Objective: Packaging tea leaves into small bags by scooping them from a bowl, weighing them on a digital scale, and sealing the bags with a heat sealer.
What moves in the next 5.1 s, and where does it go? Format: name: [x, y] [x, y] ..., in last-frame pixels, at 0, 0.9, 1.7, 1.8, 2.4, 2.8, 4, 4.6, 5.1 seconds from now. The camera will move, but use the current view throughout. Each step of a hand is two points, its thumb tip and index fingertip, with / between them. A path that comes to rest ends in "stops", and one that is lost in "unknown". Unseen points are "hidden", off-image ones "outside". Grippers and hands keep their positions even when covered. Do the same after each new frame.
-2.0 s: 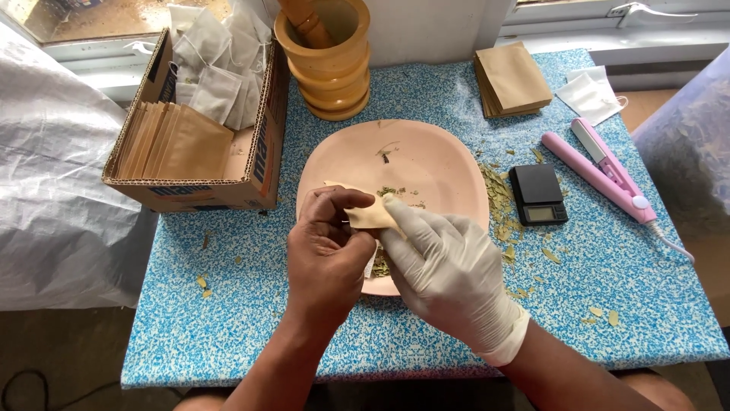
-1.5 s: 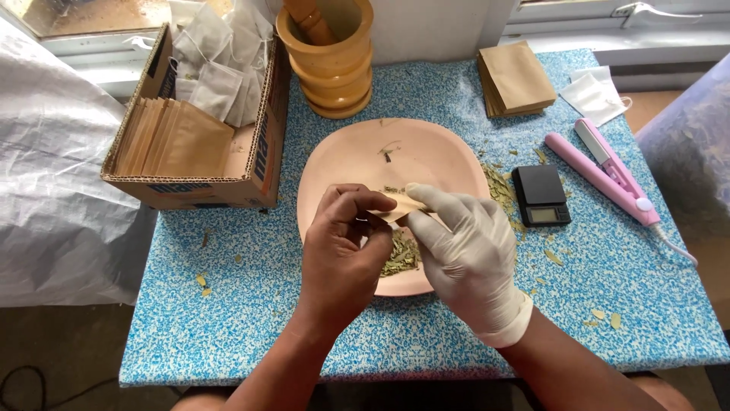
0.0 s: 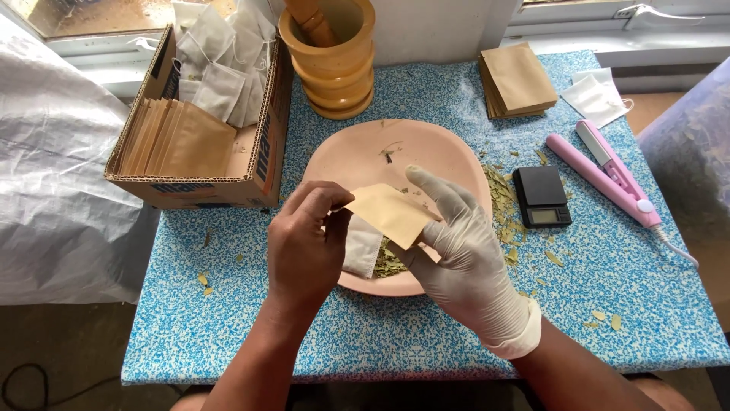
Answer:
brown kraft paper pouch: [390, 215] [377, 225] [383, 258] [383, 259] [356, 238] [375, 258] [381, 245] [379, 265] [344, 243]
left hand: [343, 207]/[349, 198] [299, 185]/[305, 184] [381, 303]/[402, 199] [378, 290]/[398, 205] [354, 267]/[366, 194] [366, 290]/[389, 213] [358, 274]/[374, 192] [364, 289]/[396, 222] [338, 274]/[354, 200]
right hand: [392, 240]/[387, 212] [416, 231]/[414, 246] [424, 246]/[394, 195] [432, 245]/[395, 196] [395, 248]/[385, 245] [397, 260]/[407, 276] [420, 257]/[395, 263] [408, 258]/[407, 276] [407, 256]/[378, 253]

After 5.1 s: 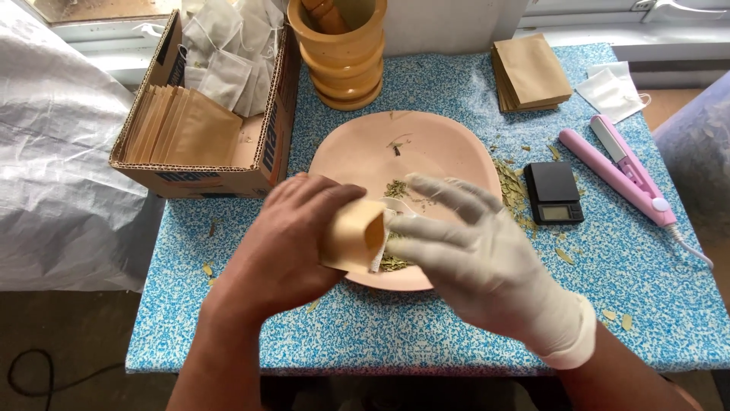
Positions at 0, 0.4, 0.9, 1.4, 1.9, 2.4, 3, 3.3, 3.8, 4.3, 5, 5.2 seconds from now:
brown kraft paper pouch: [351, 235] [325, 222] [323, 226] [328, 227] [314, 222] [319, 223] [351, 223] [364, 214] [377, 210] stops
filled white tea bag: [380, 245] [380, 245] [380, 245] [371, 240] [352, 233] [365, 210] [431, 191] [447, 199] [436, 214] [436, 203] [432, 200] [428, 202]
left hand: [345, 266]/[363, 192] [340, 250]/[336, 179] [325, 252]/[332, 180] [326, 252]/[337, 182] [325, 246]/[326, 179] [327, 247]/[331, 181] [347, 260]/[362, 188] [363, 249]/[363, 174] [383, 244]/[372, 165] [379, 243]/[375, 162] [386, 247]/[383, 163] [383, 244]/[381, 163]
right hand: [417, 250]/[388, 246] [402, 226]/[403, 194] [394, 206]/[375, 203] [379, 218]/[375, 216] [363, 204]/[359, 202] [396, 192]/[391, 182] [455, 184]/[439, 171] [467, 186]/[457, 172] [457, 197]/[452, 183] [456, 189]/[452, 175] [452, 184]/[449, 177] [448, 185]/[445, 179]

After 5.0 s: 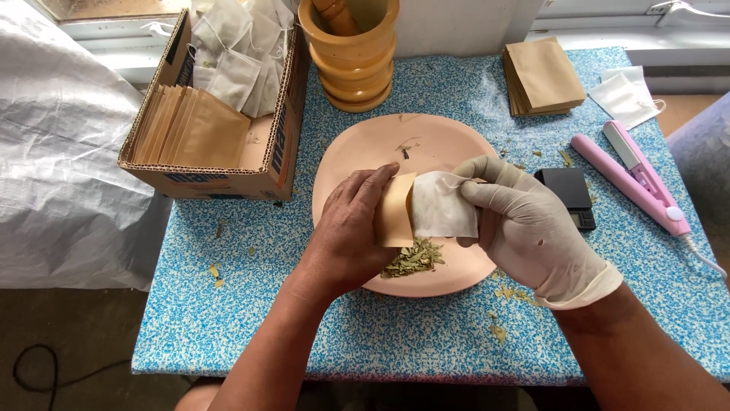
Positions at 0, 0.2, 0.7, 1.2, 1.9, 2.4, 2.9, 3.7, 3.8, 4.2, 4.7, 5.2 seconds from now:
brown kraft paper pouch: [392, 211] [391, 211] [392, 211] [395, 213] [399, 215] [403, 216] [406, 218] [403, 224] [404, 226] [406, 239] [412, 257] [410, 263]
filled white tea bag: [444, 205] [439, 207] [436, 211] [433, 214] [433, 216] [434, 216] [431, 218] [426, 228] [427, 231] hidden hidden hidden
left hand: [394, 250]/[393, 166] [392, 248]/[391, 167] [383, 247]/[385, 166] [384, 247]/[386, 167] [387, 245]/[390, 169] [393, 245]/[394, 170] [391, 241]/[397, 172] [409, 265]/[411, 180] [424, 266]/[416, 185] [401, 274]/[425, 197] [406, 288]/[445, 214] [402, 287]/[449, 225]
right hand: [463, 189]/[460, 182] [459, 190]/[456, 184] [450, 192]/[446, 187] [440, 193]/[438, 190] [430, 197]/[434, 197] [429, 204]/[433, 200] [433, 213]/[431, 193] [441, 230]/[428, 222] [441, 229]/[425, 219] [426, 237]/[434, 251] [421, 258]/[439, 258] [420, 274]/[445, 270]

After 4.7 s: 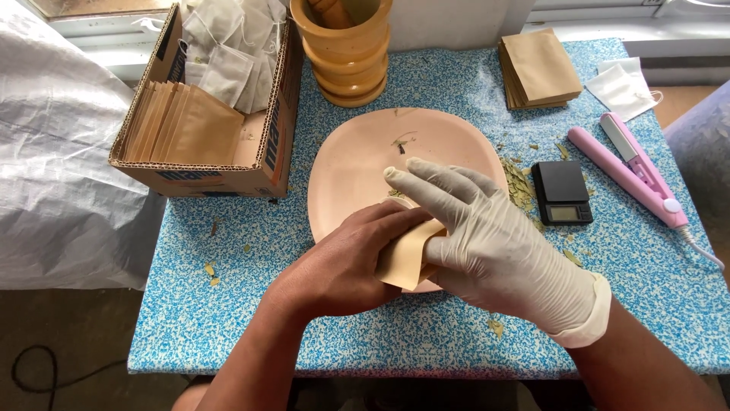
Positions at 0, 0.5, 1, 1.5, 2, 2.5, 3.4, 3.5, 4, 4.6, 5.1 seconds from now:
brown kraft paper pouch: [406, 255] [404, 260] [407, 264] [403, 258] [402, 258] [404, 258] [402, 257] [401, 257] [400, 258] [399, 252] [391, 218]
left hand: [400, 286]/[439, 211] [397, 285]/[444, 222] [402, 288]/[443, 241] [401, 284]/[441, 220] [396, 283]/[440, 215] [395, 284]/[436, 222] [397, 280]/[434, 223] [395, 281]/[433, 226] [386, 281]/[433, 232] [383, 285]/[430, 205] [408, 262]/[399, 163]
right hand: [415, 256]/[434, 255] [415, 272]/[440, 268] [418, 273]/[410, 232] [418, 256]/[440, 254] [411, 252]/[443, 255] [420, 273]/[421, 241] [409, 271]/[431, 263] [408, 269]/[431, 264] [401, 265]/[420, 260] [407, 255]/[428, 255] [424, 245]/[407, 232]

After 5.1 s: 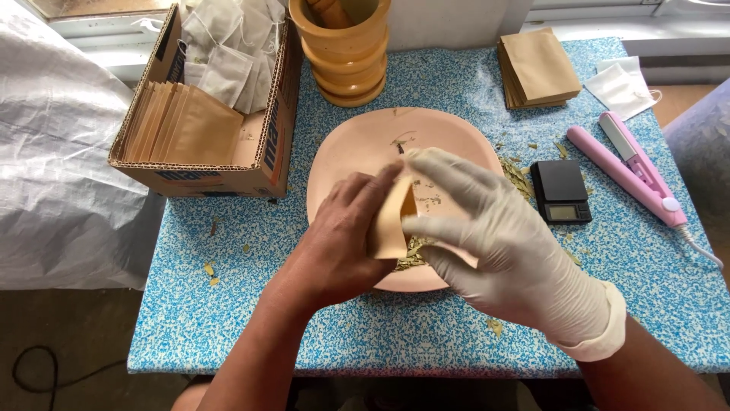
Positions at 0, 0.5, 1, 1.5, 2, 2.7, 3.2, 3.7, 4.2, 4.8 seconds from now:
brown kraft paper pouch: [390, 217] [400, 207] [404, 220] [401, 214] [392, 212] [407, 208] [415, 208] [413, 212] [409, 228] [417, 236]
pink flat-iron heat sealer: [628, 169] [628, 169] [628, 169] [628, 169] [628, 169] [628, 169] [629, 167] [584, 161] [469, 210] [468, 216]
left hand: [406, 261]/[397, 162] [423, 252]/[375, 148] [402, 220]/[399, 193] [391, 206]/[391, 202] [375, 198]/[382, 195] [394, 189]/[396, 184] [404, 191]/[407, 185] [398, 195]/[400, 195] [393, 214]/[400, 206] [401, 222]/[408, 211]
right hand: [422, 244]/[405, 231] [423, 226]/[420, 174] [444, 200]/[441, 157] [439, 200]/[447, 152] [459, 190]/[455, 160] [611, 175]/[640, 139] [601, 181]/[635, 162] [552, 194]/[537, 134] [456, 237]/[459, 186] [455, 243]/[461, 190]

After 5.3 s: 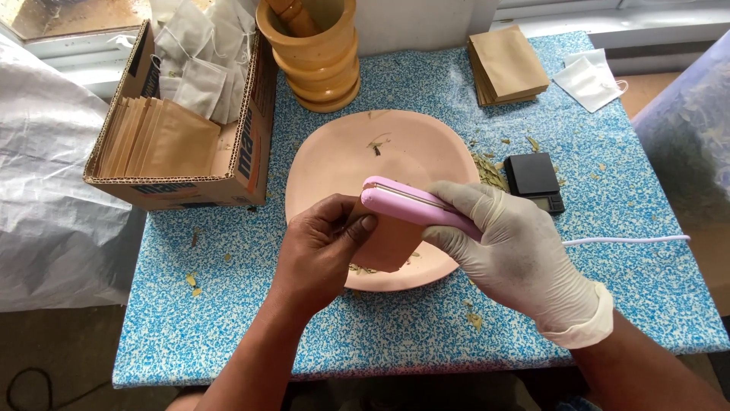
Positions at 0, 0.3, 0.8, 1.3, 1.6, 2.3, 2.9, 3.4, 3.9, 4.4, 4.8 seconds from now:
brown kraft paper pouch: [388, 234] [386, 231] [384, 223] [385, 200] stops
pink flat-iron heat sealer: [431, 210] [428, 210] [426, 206] [437, 188] [436, 183] [437, 182] [436, 184] [433, 185] stops
left hand: [371, 220]/[379, 209] [370, 218]/[377, 208] [366, 218]/[371, 204] [341, 206]/[340, 196] [343, 205]/[341, 197] [344, 207]/[347, 201] [348, 206]/[351, 201] stops
right hand: [425, 238]/[431, 187] [425, 232]/[430, 187] [421, 223]/[429, 187] [428, 204]/[436, 174] [425, 200]/[431, 173] stops

